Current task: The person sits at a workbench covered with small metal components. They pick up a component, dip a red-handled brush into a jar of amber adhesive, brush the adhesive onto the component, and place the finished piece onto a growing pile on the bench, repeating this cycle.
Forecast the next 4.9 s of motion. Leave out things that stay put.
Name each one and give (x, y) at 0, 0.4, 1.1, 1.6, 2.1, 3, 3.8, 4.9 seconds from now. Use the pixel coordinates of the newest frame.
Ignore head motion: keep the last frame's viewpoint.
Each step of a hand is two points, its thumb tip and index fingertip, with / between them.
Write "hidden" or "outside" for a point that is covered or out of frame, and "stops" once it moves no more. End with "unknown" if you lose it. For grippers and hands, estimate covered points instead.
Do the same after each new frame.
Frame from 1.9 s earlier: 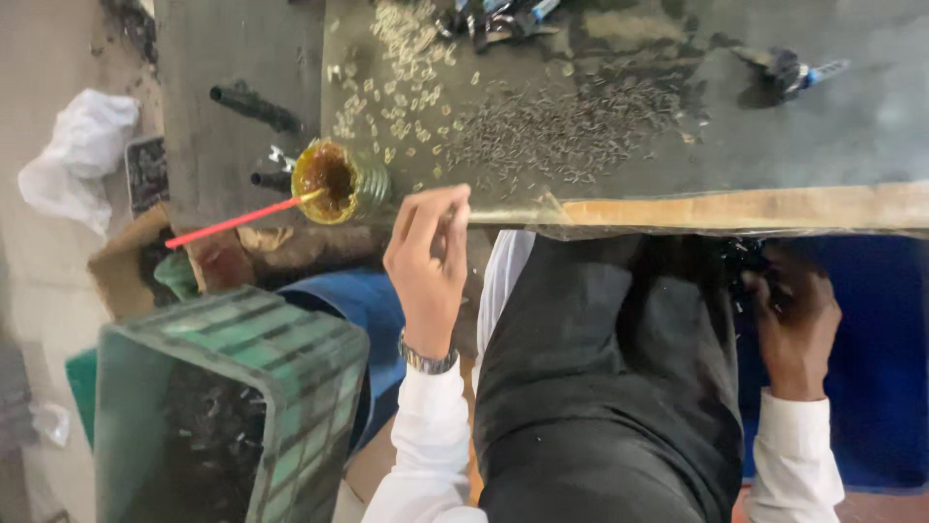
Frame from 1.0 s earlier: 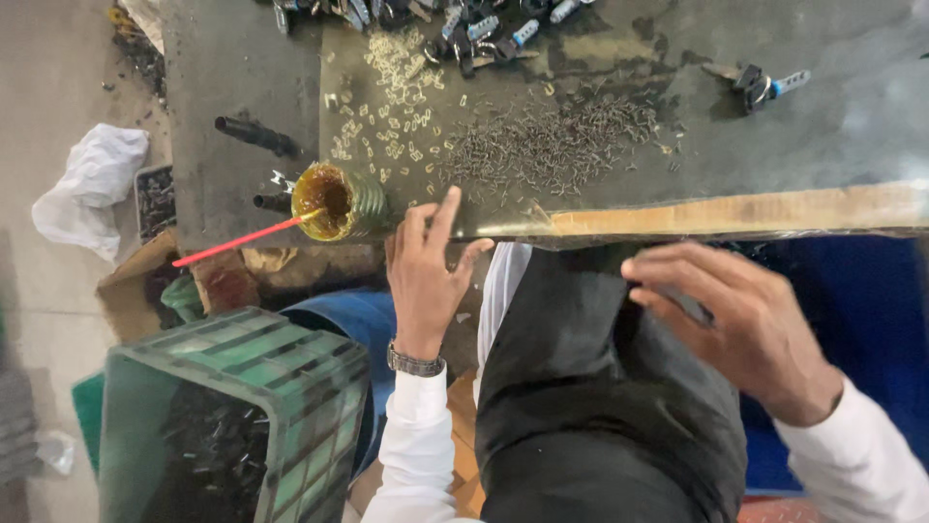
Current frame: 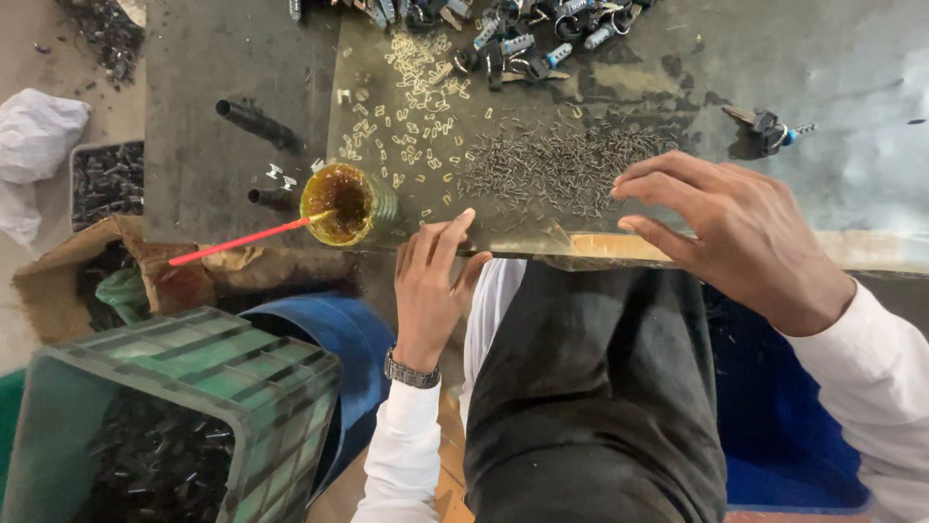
red-handled brush: (248, 238) (248, 238) (248, 238) (248, 238) (248, 238) (248, 238) (248, 238) (228, 237)
lock cylinder with black keys: hidden hidden hidden (723, 274) (633, 314) (625, 335) (618, 335) (575, 336)
left hand: (491, 255)/(472, 213) (476, 261)/(478, 239) (490, 282)/(489, 273) (553, 302)/(549, 286) (592, 309)/(596, 304) (619, 329)/(621, 319) (613, 333)/(604, 308) (198, 244)/(204, 233)
right hand: (631, 226)/(629, 193) (647, 157)/(646, 126) unknown

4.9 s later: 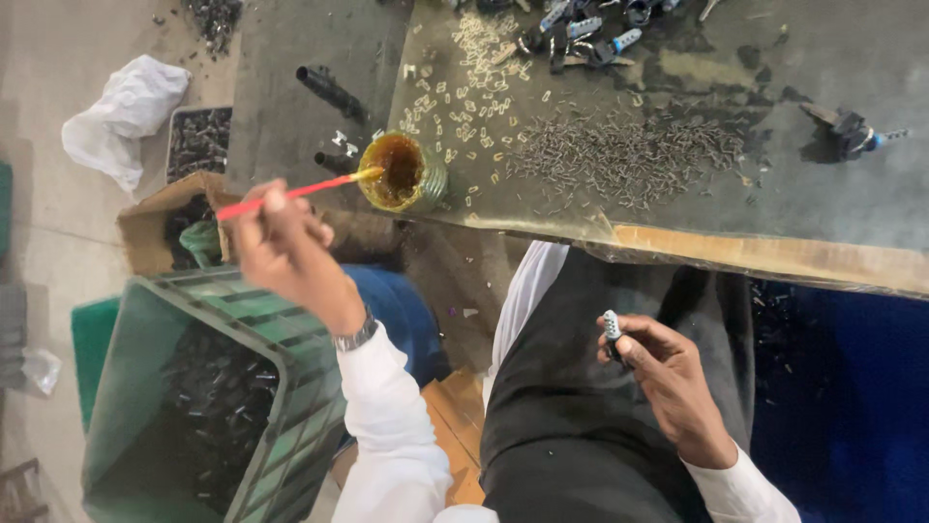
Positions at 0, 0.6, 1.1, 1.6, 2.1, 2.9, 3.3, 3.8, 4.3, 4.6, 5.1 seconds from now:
red-handled brush: (299, 192) (531, 270) (547, 275) (513, 265) (322, 217) stops
lock cylinder with black keys: (614, 334) (635, 314) (648, 318) (650, 323) hidden hidden hidden hidden hidden hidden hidden
lock cylinder with black keys: (615, 45) (615, 45) (615, 45) (615, 45) (615, 45) (597, 38) (606, 216) (686, 369) (710, 344) (725, 331) (719, 315)
left hand: (273, 195)/(279, 187) (474, 265)/(486, 259) (495, 266)/(505, 259) (458, 261)/(467, 258) (326, 227)/(302, 221) (609, 46)/(597, 21) (605, 216)/(595, 199) (687, 266)/(695, 230) (682, 277)/(686, 233) (654, 272)/(664, 258) (670, 303)/(680, 289)
right hand: (620, 341)/(606, 327) (646, 323)/(638, 312) (660, 326)/(652, 315) (662, 331)/(654, 319) (815, 331)/(833, 322) (699, 411)/(717, 384) outside (671, 371)/(654, 372) (694, 349)/(679, 349) (693, 327)/(684, 325) (677, 306)/(676, 305)

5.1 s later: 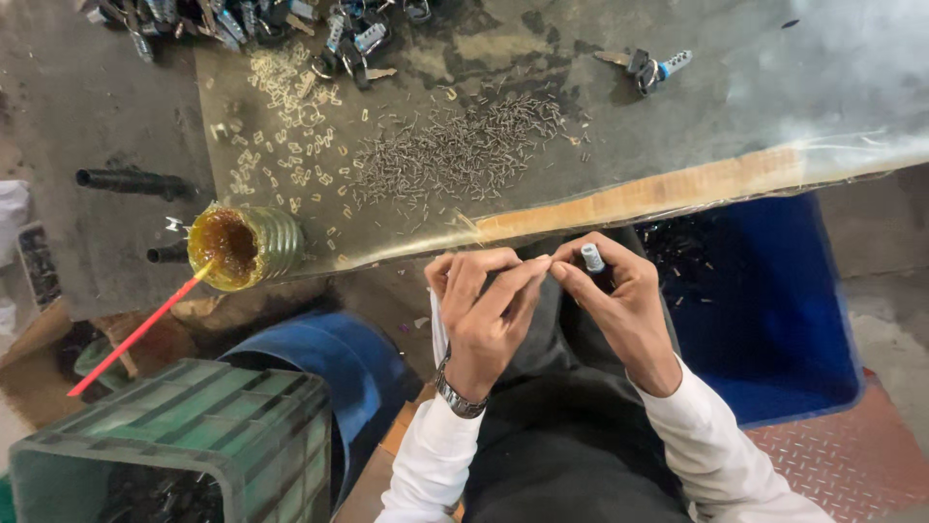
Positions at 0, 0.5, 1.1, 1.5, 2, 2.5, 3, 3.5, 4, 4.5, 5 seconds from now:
red-handled brush: (141, 328) (141, 328) (141, 328) (141, 328) (141, 328) (141, 328) (141, 328) (148, 326) (193, 378) (434, 306) (438, 302)
lock cylinder with black keys: (594, 263) (605, 225) (666, 247) (601, 285) (588, 292) (584, 296) (573, 292) (550, 298) (539, 303) stops
left hand: (540, 273)/(539, 259) (514, 252)/(512, 244) (537, 276)/(530, 269) (556, 293)/(552, 284) (570, 296)/(564, 288) (573, 304)/(557, 281) (324, 321)/(302, 310) (157, 319)/(116, 307) (200, 377)/(216, 359) (429, 308)/(436, 300) (430, 305)/(437, 297)
right hand: (556, 269)/(556, 267) (577, 218)/(584, 207) (678, 239)/(639, 232) (603, 294)/(612, 278) (586, 311)/(605, 295) (585, 312)/(602, 298) (590, 288)/(585, 286) (563, 292)/(558, 293) (548, 302)/(547, 296) stops

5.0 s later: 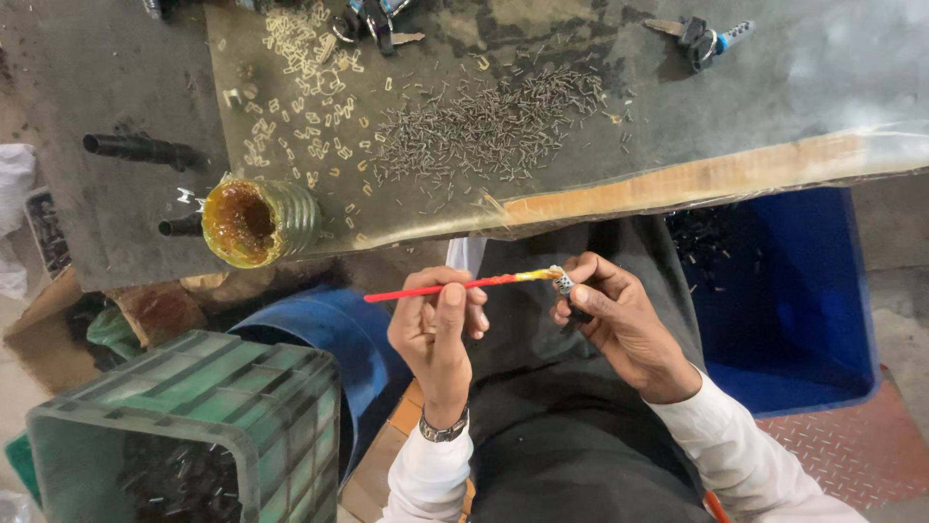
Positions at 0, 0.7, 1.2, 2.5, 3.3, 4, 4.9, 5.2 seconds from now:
red-handled brush: (463, 286) (162, 271) stops
lock cylinder with black keys: hidden hidden hidden (605, 309) (600, 278) (609, 279) (606, 279) (600, 275)
left hand: (451, 287)/(459, 280) (182, 306)/(146, 304) (404, 5)/outside (599, 277)/(601, 254) (568, 231)/(574, 201) (594, 288)/(589, 277) (595, 287)/(589, 278) (589, 281)/(577, 277)
right hand: (577, 290)/(575, 285) (704, 230)/(720, 206) (671, 239)/(686, 218) (571, 303)/(553, 297) (609, 285)/(590, 274) (592, 298)/(620, 280) (591, 297)/(620, 280) (603, 289)/(616, 279)

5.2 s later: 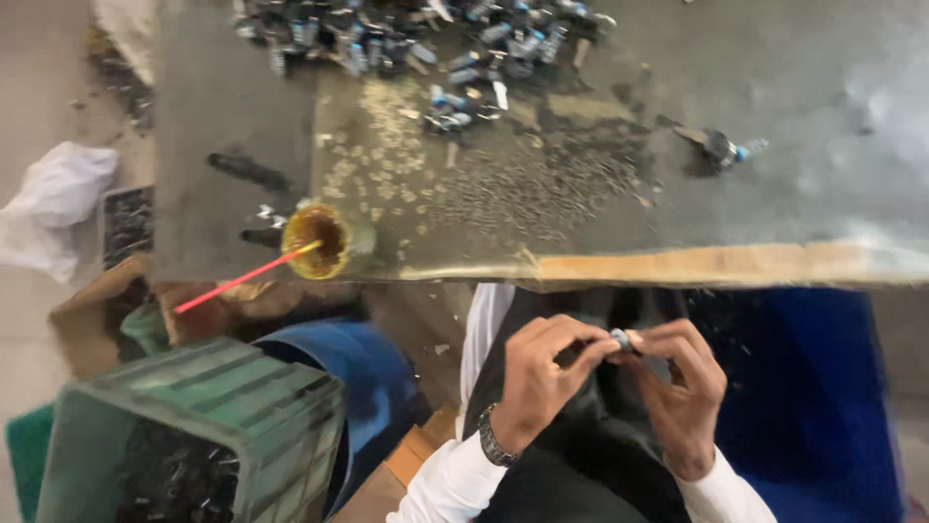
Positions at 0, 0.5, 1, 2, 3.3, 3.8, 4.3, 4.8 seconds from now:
red-handled brush: (248, 276) (248, 276) (245, 271) (501, 316) (253, 299) (259, 304) stops
lock cylinder with black keys: (621, 341) (597, 356) (574, 340) (607, 327) (721, 308) hidden hidden hidden
lock cylinder with black keys: (451, 122) (451, 122) (451, 122) (451, 122) (451, 122) (451, 122) (432, 124) (625, 313)
left hand: (612, 344)/(601, 339) (568, 339)/(569, 328) (270, 274)/(239, 263) (451, 316)/(461, 309) (235, 324)/(211, 325) (456, 151)/(434, 151) (442, 126)/(423, 124) (602, 356)/(590, 332)
right hand: (623, 356)/(636, 347) (595, 369)/(609, 359) (582, 353)/(583, 340) (614, 338)/(620, 332) (717, 317)/(731, 315) (696, 321)/(715, 309) (594, 345)/(595, 327) (621, 317)/(582, 320)

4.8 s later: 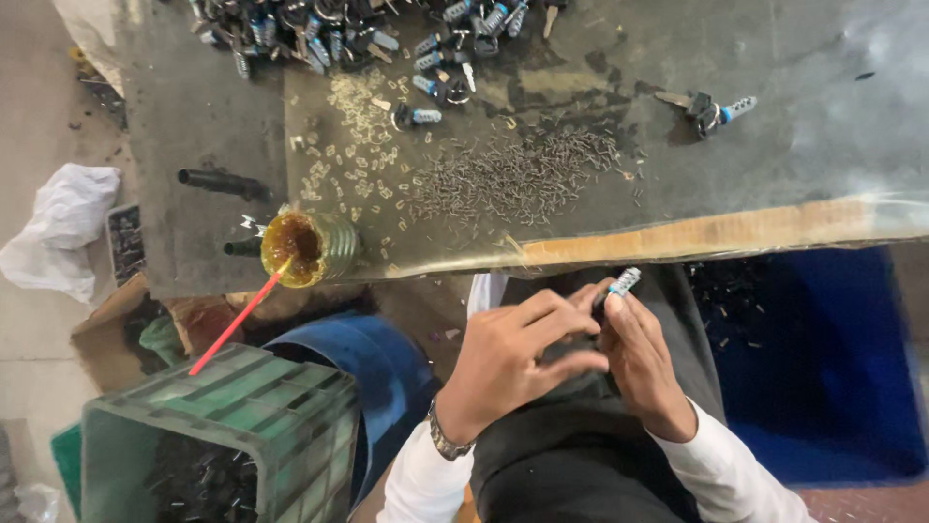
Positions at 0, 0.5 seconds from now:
lock cylinder with black keys: (618, 289) (645, 313)
left hand: (590, 339)/(576, 314) (568, 273)/(549, 224)
right hand: (615, 293)/(576, 300) (639, 320)/(605, 313)

